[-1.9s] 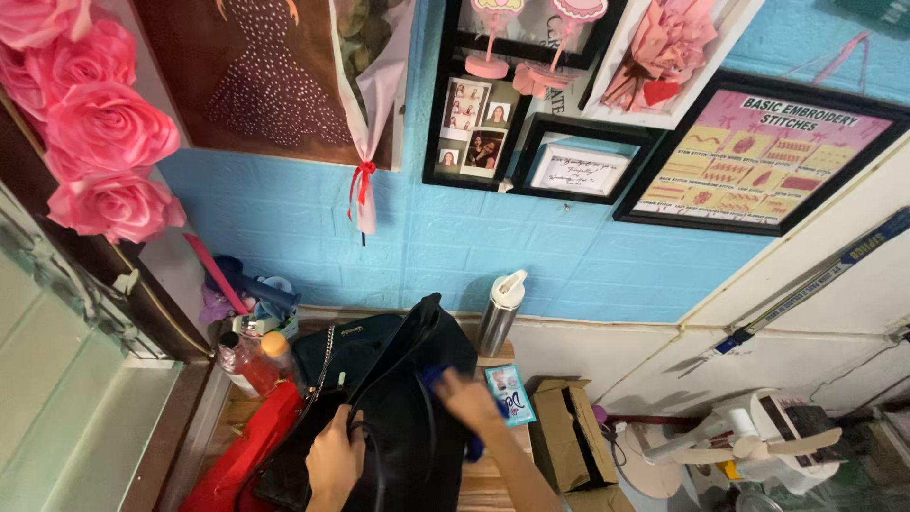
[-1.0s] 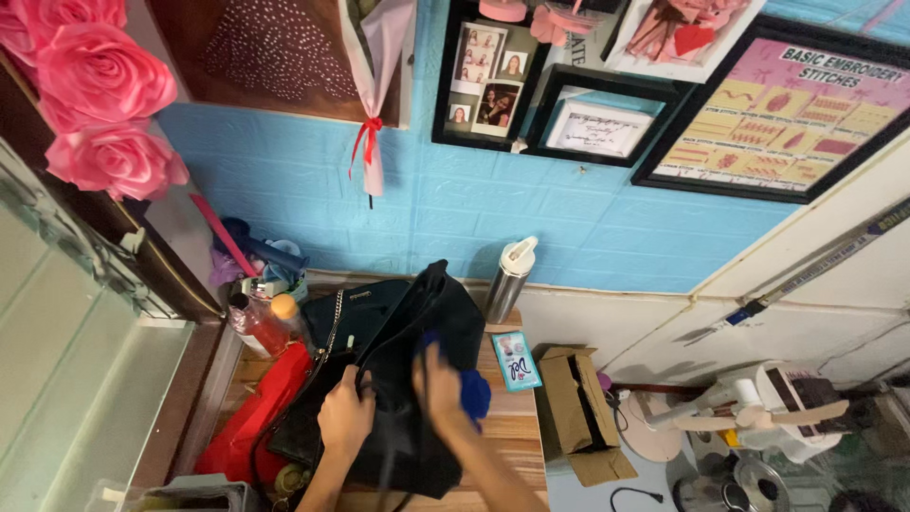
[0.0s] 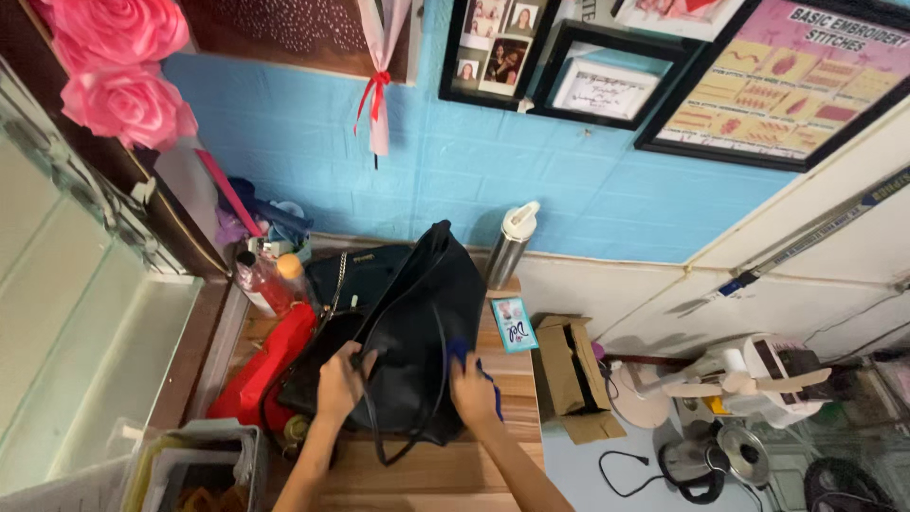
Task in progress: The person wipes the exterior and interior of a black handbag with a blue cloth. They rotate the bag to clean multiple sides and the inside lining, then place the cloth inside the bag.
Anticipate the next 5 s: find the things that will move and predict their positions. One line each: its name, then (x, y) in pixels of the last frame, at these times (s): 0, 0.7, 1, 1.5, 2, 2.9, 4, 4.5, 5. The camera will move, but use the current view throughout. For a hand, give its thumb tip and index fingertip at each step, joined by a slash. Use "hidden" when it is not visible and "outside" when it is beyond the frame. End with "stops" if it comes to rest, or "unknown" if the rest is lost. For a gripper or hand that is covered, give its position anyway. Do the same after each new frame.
large black leather handbag: (419, 338) (426, 339) (432, 337) (441, 334) (436, 335) stops
blue cloth: (469, 367) (480, 406) (417, 427) (423, 414) (452, 433) (458, 418) (440, 428) (471, 361) (439, 341)
left hand: (374, 355)/(361, 352) (380, 371)/(371, 374) (386, 369)/(378, 372) (412, 356)/(403, 356) (407, 361)/(397, 361) (394, 359)/(383, 363) (400, 369)/(386, 366) (382, 389)/(378, 373) (401, 360)/(398, 350)
right hand: (459, 382)/(454, 365) (454, 416)/(456, 393) (399, 424)/(401, 400) (414, 413)/(420, 398) (443, 393)/(439, 374) (448, 395)/(448, 388) (431, 447)/(427, 424) (474, 349)/(474, 339) (418, 308)/(427, 299)

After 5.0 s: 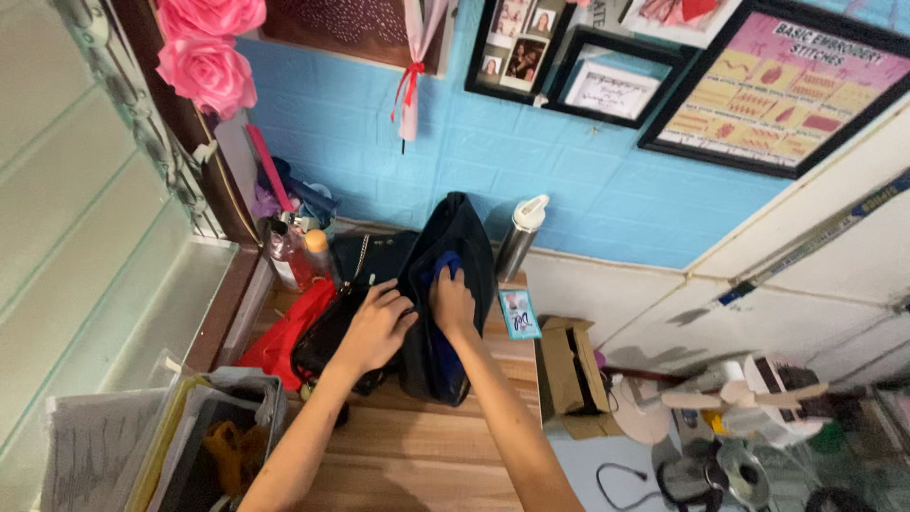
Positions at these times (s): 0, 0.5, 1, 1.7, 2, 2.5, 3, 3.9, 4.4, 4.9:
large black leather handbag: (444, 299) (446, 312) (452, 312) (451, 314) (454, 310) (455, 308) (451, 307) (458, 316) stops
blue cloth: (446, 316) (433, 298) (440, 305) (462, 301) (469, 341) (470, 332) (472, 326) (455, 319) (449, 300) (454, 304)
left hand: (413, 321)/(410, 313) (412, 283)/(403, 279) (419, 285)/(415, 287) (426, 293)/(421, 293) (423, 294)/(420, 295) (418, 307)/(418, 289) (416, 308)/(411, 296) (425, 320)/(419, 292) (425, 324)/(421, 301) (424, 331)/(419, 308)
right hand: (430, 284)/(439, 278) (428, 273)/(434, 268) (429, 267)/(437, 266) (445, 271)/(449, 266) (446, 299)/(442, 287) (453, 294)/(447, 283) (456, 298)/(450, 269) (438, 302)/(431, 283) (442, 302)/(430, 297) (436, 299)/(436, 298)

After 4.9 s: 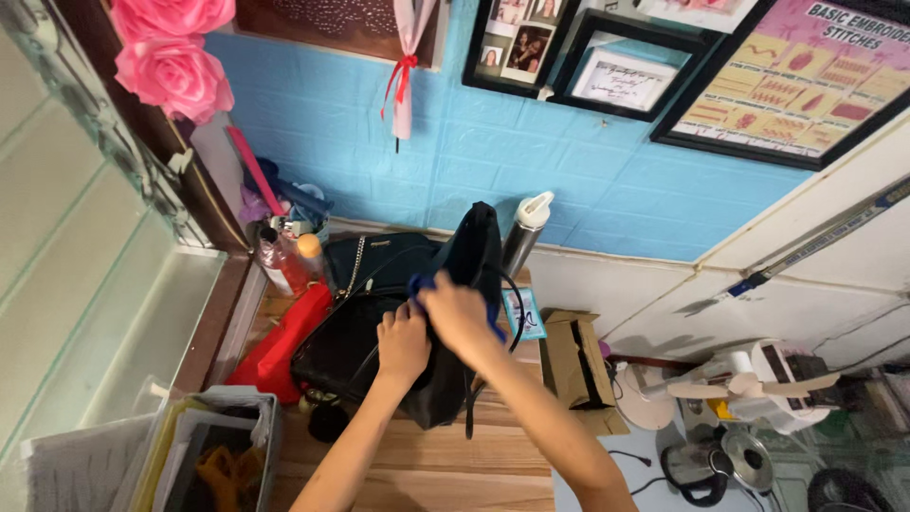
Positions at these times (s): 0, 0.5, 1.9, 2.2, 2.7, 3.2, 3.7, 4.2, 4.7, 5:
blue cloth: (449, 304) (470, 270) (469, 284) (461, 261) (444, 316) (478, 257) (476, 261) (447, 324) (439, 319) (491, 342)
left hand: (419, 333)/(413, 309) (413, 328)/(403, 303) (408, 342)/(401, 305) (414, 333)/(406, 307) (416, 342)/(407, 304) (417, 347)/(414, 306) (423, 338)/(416, 307) (423, 344)/(414, 312) (428, 348)/(423, 318) (431, 355)/(421, 313)
right hand: (430, 300)/(429, 299) (439, 260)/(440, 261) (430, 273)/(436, 273) (452, 252)/(449, 247) (437, 305)/(424, 290) (451, 253)/(449, 247) (458, 261)/(450, 250) (436, 315)/(423, 303) (451, 334)/(437, 319) (483, 307)/(494, 310)

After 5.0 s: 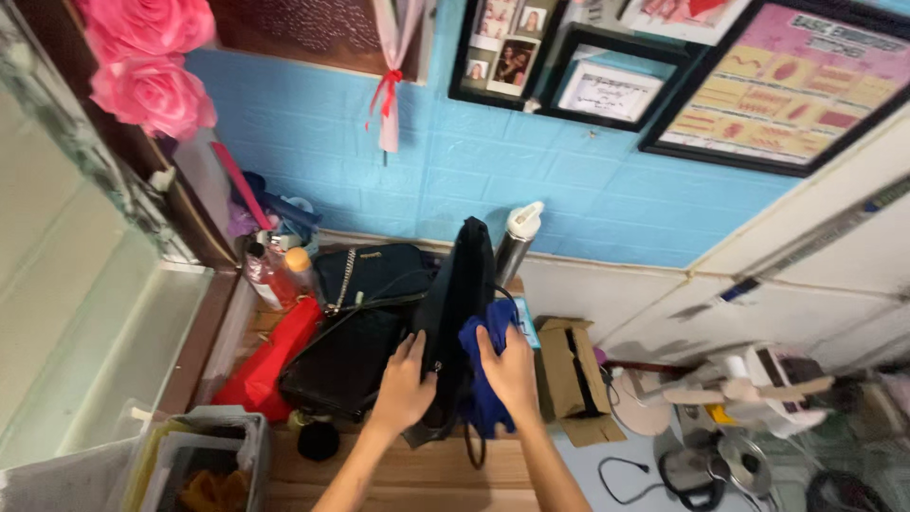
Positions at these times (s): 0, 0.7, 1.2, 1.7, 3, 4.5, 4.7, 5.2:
large black leather handbag: (452, 334) (450, 334) (433, 332) (418, 323) (417, 311) (423, 320) stops
blue cloth: (488, 363) (485, 382) (482, 317) (513, 399) (473, 315) (484, 299) (478, 337) (477, 328)
left hand: (427, 375)/(417, 332) (409, 367)/(398, 332) (421, 367)/(413, 331) (400, 264)/(395, 248) (431, 302)/(438, 282) (426, 283)/(424, 302) (425, 289)/(428, 291) (430, 283)/(430, 287)
right hand: (479, 327)/(491, 330) (475, 335)/(476, 322) (471, 257)/(468, 259) (463, 395)/(479, 325) (470, 351)/(461, 309) (468, 296)/(488, 262) (441, 305)/(450, 287) (457, 291)/(468, 269)

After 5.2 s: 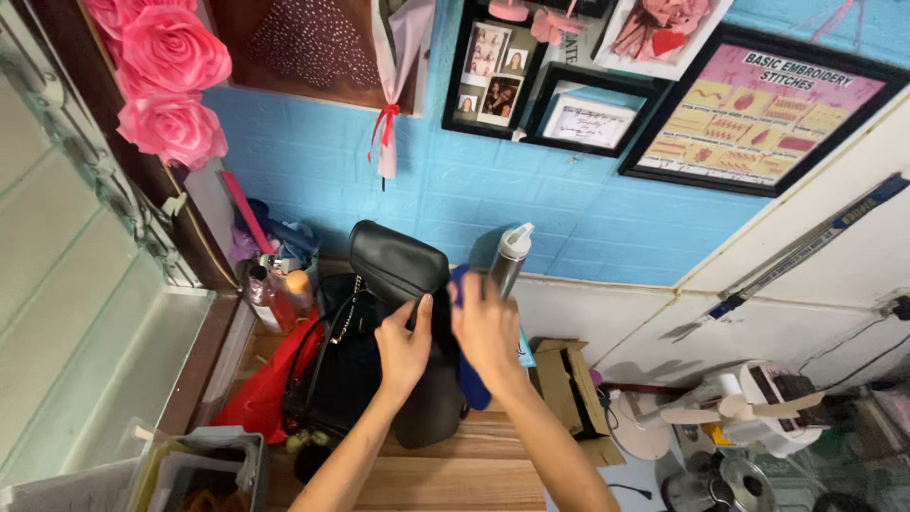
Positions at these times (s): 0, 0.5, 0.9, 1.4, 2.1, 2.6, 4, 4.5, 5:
blue cloth: (469, 338) (463, 354) (460, 337) (462, 350) (448, 356) (469, 337) (456, 360) (437, 399) (434, 399)
left hand: (424, 296)/(424, 300) (412, 282)/(407, 301) (432, 297)/(430, 312) (433, 288)/(429, 308) (423, 279)/(417, 307) (433, 282)/(428, 299) (428, 281)/(422, 307) (436, 281)/(430, 283) (436, 301)/(427, 272)
right hand: (450, 303)/(460, 282) (444, 350)/(457, 326) (439, 336)/(456, 312) (443, 320)/(458, 302) (434, 347)/(437, 317) (460, 339)/(459, 307) (444, 348)/(443, 312) (432, 418)/(424, 403) (422, 405)/(414, 398)

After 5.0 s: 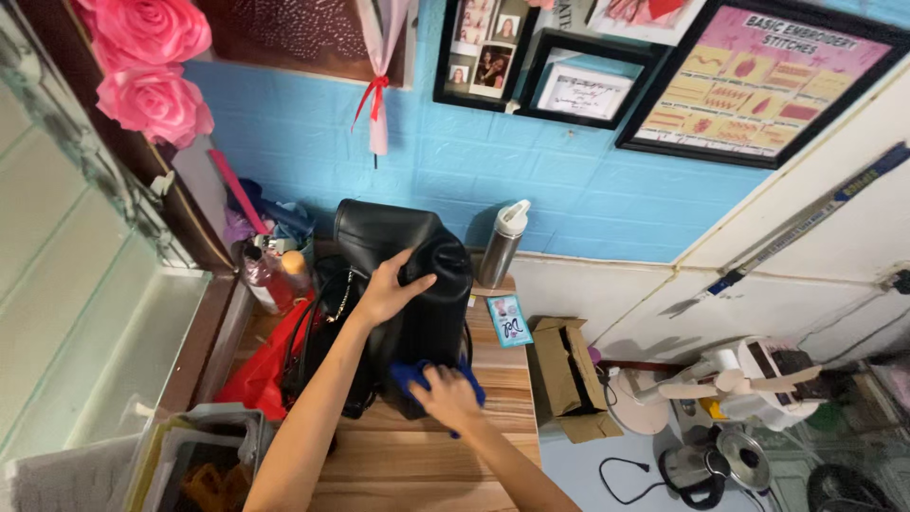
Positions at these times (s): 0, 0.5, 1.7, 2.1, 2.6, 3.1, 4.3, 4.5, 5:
large black leather handbag: (409, 302) (401, 298) (395, 305) (391, 305) (392, 305) (393, 307) (392, 300) (391, 306) (394, 311)
blue cloth: (432, 380) (433, 386) (428, 362) (429, 366) (417, 384) (413, 386) (427, 379) (427, 323) (433, 335)
left hand: (431, 282)/(422, 253) (421, 262)/(408, 245) (402, 271)/(394, 264) (402, 270)/(392, 265) (399, 270)/(389, 265) (399, 272)/(389, 268) (396, 269)/(387, 267) stops
right hand: (420, 385)/(413, 378) (423, 384)/(414, 367) (420, 379)/(412, 357) (422, 378)/(415, 354) (408, 380)/(414, 352) (401, 370)/(412, 363) (416, 380)/(417, 354) (403, 298)/(413, 280) (396, 317)/(412, 309)

